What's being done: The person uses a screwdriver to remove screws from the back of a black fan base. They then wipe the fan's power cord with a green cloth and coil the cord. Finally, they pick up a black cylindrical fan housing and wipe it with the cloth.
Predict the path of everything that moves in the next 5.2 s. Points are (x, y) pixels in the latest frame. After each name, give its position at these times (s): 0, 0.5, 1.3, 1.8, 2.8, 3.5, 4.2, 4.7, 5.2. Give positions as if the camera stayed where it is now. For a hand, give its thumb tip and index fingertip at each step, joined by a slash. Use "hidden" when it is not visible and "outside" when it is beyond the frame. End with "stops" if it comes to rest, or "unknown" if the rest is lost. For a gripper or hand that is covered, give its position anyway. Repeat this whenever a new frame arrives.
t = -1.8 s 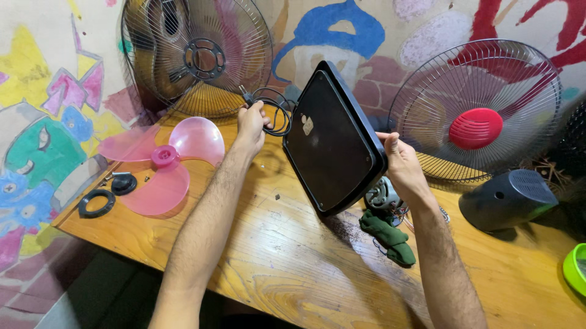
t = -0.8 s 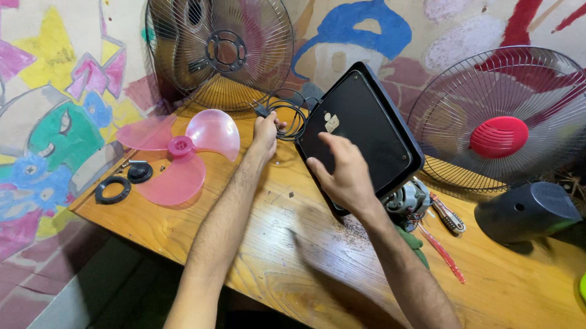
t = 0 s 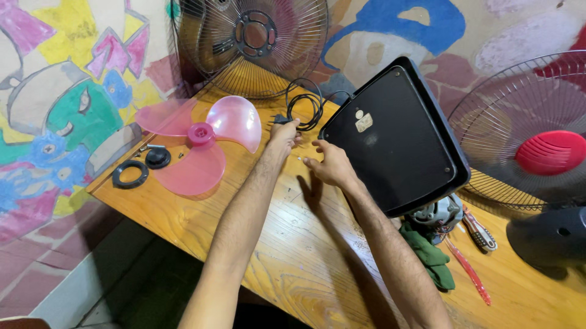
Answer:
black fan base: (396, 139) (396, 139) (396, 143) (405, 143) (406, 130) (399, 147) stops
green cloth: (428, 258) (428, 258) (428, 258) (428, 258) (428, 258) (431, 268) (555, 278) outside outside
black cylindrical fan housing: (549, 239) (549, 239) (549, 239) (549, 239) (549, 239) (549, 239) (549, 239) (561, 238) outside
metal fan motor: (436, 214) (436, 214) (436, 214) (440, 214) (453, 231) (482, 242) (451, 227) (449, 234) (449, 234)
left hand: (298, 118)/(296, 126) (301, 126)/(297, 141) (451, 224)/(473, 180) (435, 207)/(484, 188) (406, 198)/(448, 182) (485, 263)/(502, 249) (550, 259)/(557, 244) outside outside
right hand: (305, 160)/(315, 143) (310, 165)/(318, 147) (464, 211)/(484, 186) (428, 228)/(455, 193) (458, 250)/(468, 220) (429, 277)/(447, 270) (575, 277)/(572, 278) outside outside

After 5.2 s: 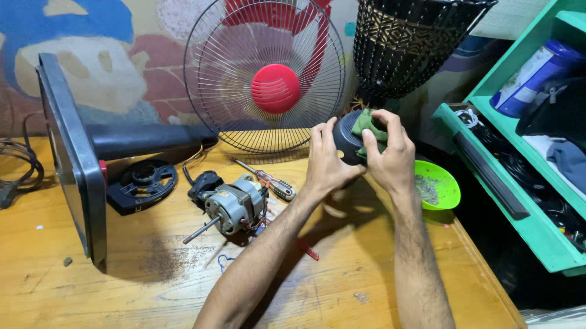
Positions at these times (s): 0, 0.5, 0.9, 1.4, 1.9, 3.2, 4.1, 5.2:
green cloth: (368, 130) (383, 129) (382, 115) (319, 130) (386, 149) (435, 115) hidden (343, 190)
black cylindrical fan housing: (353, 139) (358, 142) (347, 148) (324, 105) (349, 144) (313, 124) (341, 137) (329, 139)
left hand: (363, 166)/(331, 118) (361, 176)/(339, 118) (361, 160)/(325, 115) (303, 106)/(292, 100) (336, 131)/(334, 113) (298, 109)/(273, 112) (311, 120)/(312, 128) (294, 115)/(329, 123)
right hand: (366, 131)/(376, 116) (391, 119)/(377, 112) (385, 130)/(395, 101) (319, 161)/(309, 139) (396, 125)/(381, 105) (478, 113)/(471, 111) (336, 172)/(337, 156) (351, 178)/(348, 172)

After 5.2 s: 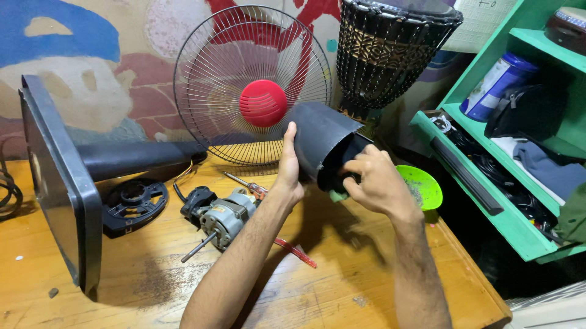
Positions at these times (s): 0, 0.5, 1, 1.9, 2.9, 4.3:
green cloth: (339, 193) (360, 207) (352, 218) stops
black cylindrical fan housing: (324, 144) (341, 159) (328, 184) (304, 197) (287, 166) (285, 165)
left hand: (290, 124)/(322, 130) (332, 141)/(306, 138) (342, 169)/(305, 141) (314, 205)/(289, 143) (235, 190)/(216, 151) (238, 192)/(217, 152)
right hand: (348, 180)/(345, 174) (372, 196)/(367, 187) (361, 182)/(362, 146) (328, 219)/(309, 154) (308, 192)/(306, 130) (304, 191)/(304, 130)

